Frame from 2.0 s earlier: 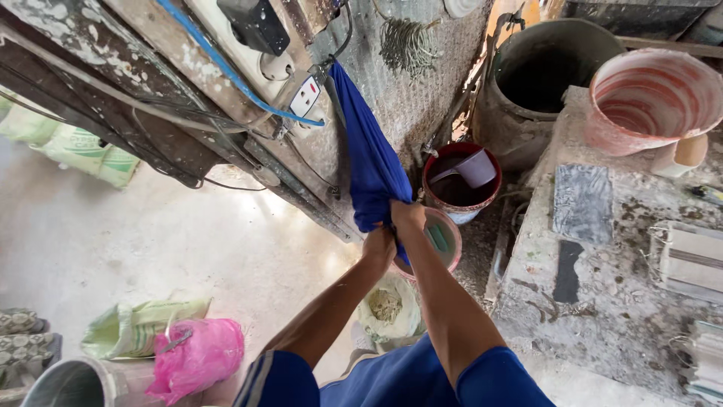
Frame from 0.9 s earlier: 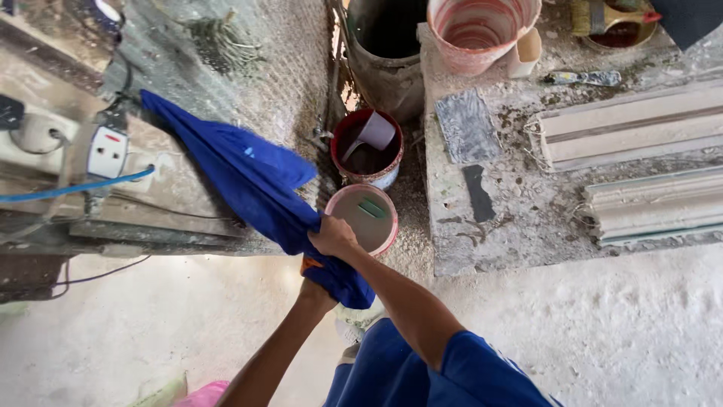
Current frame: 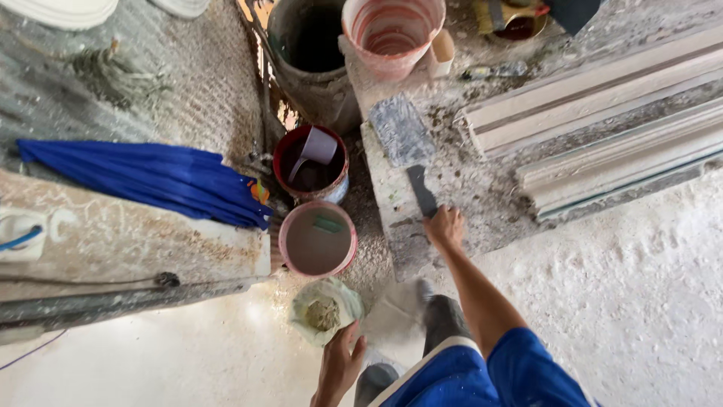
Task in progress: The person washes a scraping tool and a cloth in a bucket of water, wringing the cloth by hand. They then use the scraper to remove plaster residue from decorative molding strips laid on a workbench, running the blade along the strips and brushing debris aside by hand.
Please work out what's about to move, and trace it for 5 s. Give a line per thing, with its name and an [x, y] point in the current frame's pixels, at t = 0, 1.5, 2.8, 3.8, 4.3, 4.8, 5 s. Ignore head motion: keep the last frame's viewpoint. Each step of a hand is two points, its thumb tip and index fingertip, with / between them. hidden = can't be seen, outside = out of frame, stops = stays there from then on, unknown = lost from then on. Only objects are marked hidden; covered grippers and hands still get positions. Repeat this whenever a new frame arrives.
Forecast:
small dark notched scraper plate: [421, 190] outside stops
putty knife with plaster-crusted grey handle: [495, 71] [495, 71] [495, 71] [484, 87] [491, 85] [451, 222] [455, 238]
putty knife with red-tipped wooden handle: hidden outside outside outside [667, 5] [537, 130] [474, 213]
left hand: [363, 338]/[355, 321] [434, 223]/[419, 225] [476, 196]/[453, 180] [450, 116]/[445, 105] [462, 130]/[456, 124] [452, 238]/[442, 237] [454, 243]/[460, 244]
right hand: [423, 217]/[440, 208] [594, 49]/[601, 43] [593, 160]/[594, 158] [685, 12]/[680, 14] [655, 19]/[664, 22] [527, 155]/[512, 147] [478, 236]/[462, 226]

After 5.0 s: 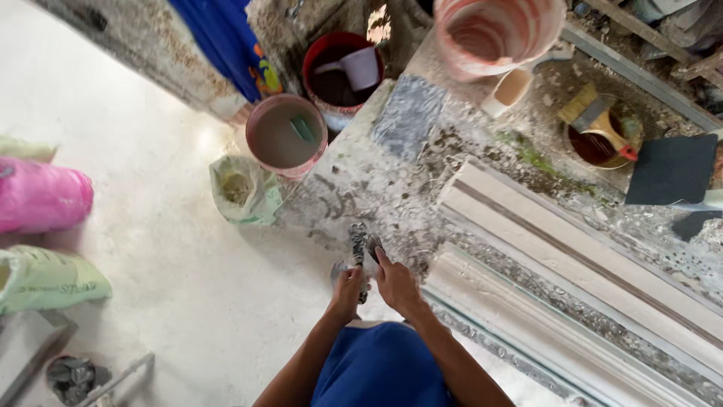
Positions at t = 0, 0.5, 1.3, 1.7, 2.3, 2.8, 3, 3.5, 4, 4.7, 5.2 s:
putty knife with plaster-crusted grey handle: [359, 258] [365, 255] [361, 256] [364, 253] [364, 253] [358, 254] [357, 255] [371, 265] [371, 267] [366, 265] [323, 254]
putty knife with red-tipped wooden handle: [380, 257] [362, 270] [358, 236] [367, 262] [359, 261] [360, 238] [382, 237] [373, 267] [373, 251] [367, 248] [359, 239]
left hand: [360, 260]/[366, 265] [371, 260]/[376, 270] [372, 252]/[376, 264] [374, 253]/[376, 265] [369, 254]/[373, 265] [370, 253]/[367, 267] [367, 257]/[367, 260] [377, 264]/[384, 276] [378, 268]/[387, 279] [373, 271]/[377, 273] [326, 257]/[333, 268]
right hand: [378, 274]/[380, 256] [367, 264]/[375, 244] [368, 251]/[374, 236] [377, 252]/[382, 246] [361, 250]/[369, 242] [364, 229]/[370, 217] [383, 231]/[391, 212] [377, 260]/[381, 243] [375, 262]/[384, 246] [370, 260]/[374, 247] [359, 242]/[367, 223]

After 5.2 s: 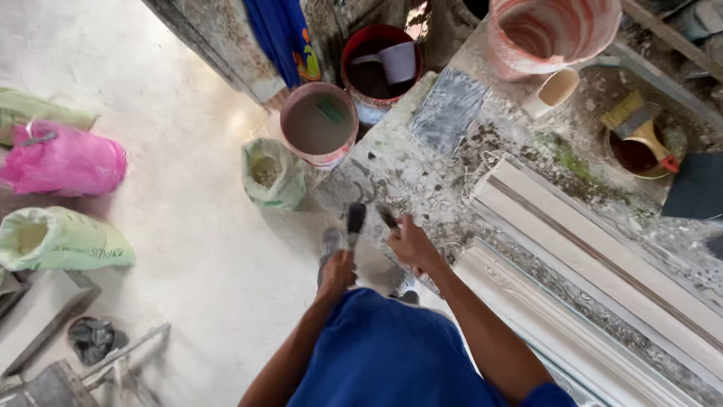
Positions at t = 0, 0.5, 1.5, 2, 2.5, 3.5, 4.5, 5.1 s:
putty knife with plaster-crusted grey handle: [352, 237] [293, 214] [347, 239] [357, 242] [361, 235] [372, 248] [375, 252] [331, 218]
putty knife with red-tipped wooden handle: [393, 225] [359, 207] [365, 254] [387, 256] [393, 250] [394, 299] [402, 268] [381, 236]
left hand: [353, 242]/[358, 254] [298, 231]/[296, 228] [342, 251]/[340, 236] [350, 252]/[348, 236] [348, 246]/[348, 230] [354, 258]/[368, 244] [357, 261]/[370, 257] [313, 244]/[324, 226]
right hand: [388, 230]/[397, 212] [355, 214]/[362, 213] [368, 261]/[366, 266] [377, 265]/[378, 263] [384, 261]/[392, 253] [388, 302]/[391, 289] [414, 279]/[416, 276] [385, 251]/[389, 238]

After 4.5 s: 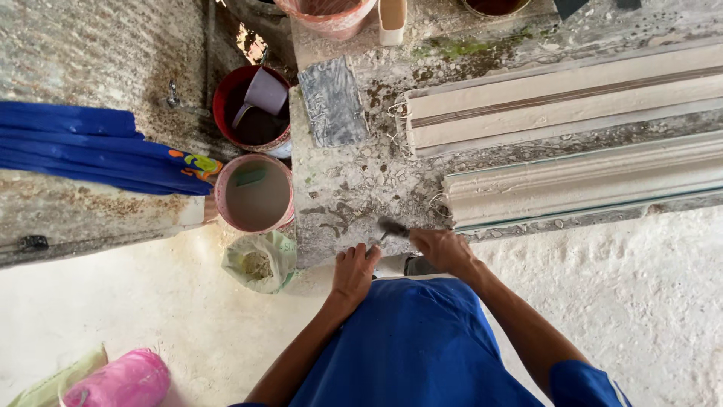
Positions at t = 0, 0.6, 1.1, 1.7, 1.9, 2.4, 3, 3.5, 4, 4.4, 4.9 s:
putty knife with plaster-crusted grey handle: [376, 243] [320, 252] [291, 273] [286, 270] [297, 260] [330, 255] [332, 258] [285, 266] [367, 224] [428, 192] [501, 158]
putty knife with red-tipped wooden handle: [407, 233] [358, 229] [315, 243] [270, 222] [290, 229] [320, 247] [334, 233] [314, 244] [435, 222] [589, 121] outside
left hand: [370, 262]/[376, 250] [326, 283]/[321, 263] [301, 287]/[294, 287] [285, 286]/[299, 280] [297, 273]/[308, 267] [323, 256]/[334, 256] [323, 263]/[333, 267] [281, 279]/[286, 268] [370, 244]/[372, 233] [433, 210]/[429, 201] [514, 173]/[504, 171]
right hand: [422, 233]/[423, 228] [381, 236]/[374, 223] [337, 238]/[343, 235] [311, 223]/[302, 216] [337, 227]/[329, 215] [352, 240]/[352, 239] [357, 237]/[358, 229] [339, 243]/[341, 235] [438, 237]/[439, 228] [552, 148]/[549, 142] [628, 16]/[632, 15]

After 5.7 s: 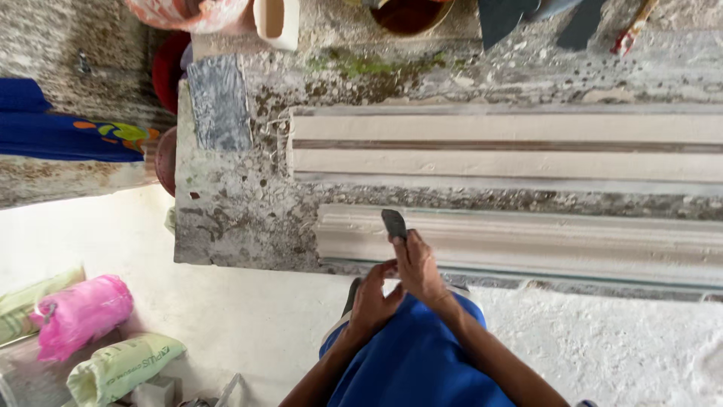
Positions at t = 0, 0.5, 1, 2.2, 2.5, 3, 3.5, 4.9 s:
putty knife with plaster-crusted grey handle: [399, 240] [489, 272] [363, 249] [318, 235] [416, 246] [374, 234] [371, 235] [374, 249]
left hand: [403, 283]/[396, 261] [376, 299]/[373, 282] [361, 279]/[353, 264] [351, 269]/[341, 257] [373, 263]/[364, 251] [372, 258]/[360, 246] [361, 261]/[350, 250] [329, 271]/[322, 263]
right hand: [395, 247]/[392, 242] [484, 276]/[494, 274] [369, 255]/[376, 252] [316, 242]/[328, 233] [418, 254]/[428, 248] [385, 242]/[390, 234] [379, 247]/[378, 230] [374, 261]/[368, 240]

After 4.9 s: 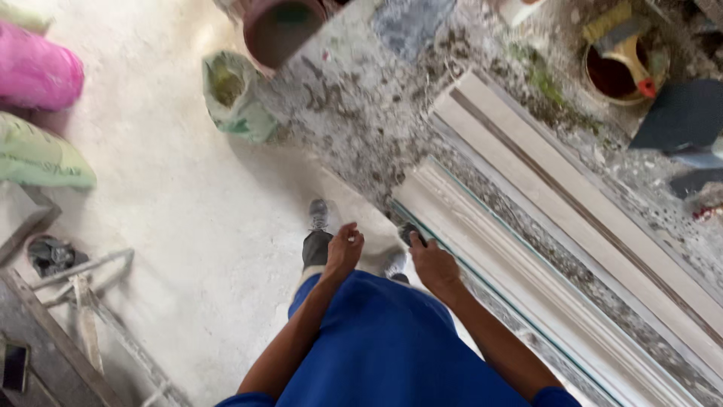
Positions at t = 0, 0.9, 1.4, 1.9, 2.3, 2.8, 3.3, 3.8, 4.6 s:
putty knife with plaster-crusted grey handle: [412, 240] [330, 118] [333, 106] [295, 87] [314, 132] [295, 140] [306, 161] [297, 128] [382, 291]
left hand: [361, 229]/[355, 218] [261, 95]/[274, 106] [228, 93]/[245, 104] [204, 69]/[232, 77] [203, 57]/[251, 64] [264, 76]/[315, 95] [254, 67]/[293, 80] [163, 70]/[198, 83] [336, 167]/[343, 164]
right hand: [407, 249]/[410, 229] [330, 119]/[332, 117] [339, 111]/[343, 107] [293, 108]/[300, 89] [301, 145]/[310, 137] [300, 150]/[303, 148] [312, 168]/[318, 165] [298, 140]/[302, 141] [397, 286]/[404, 284]

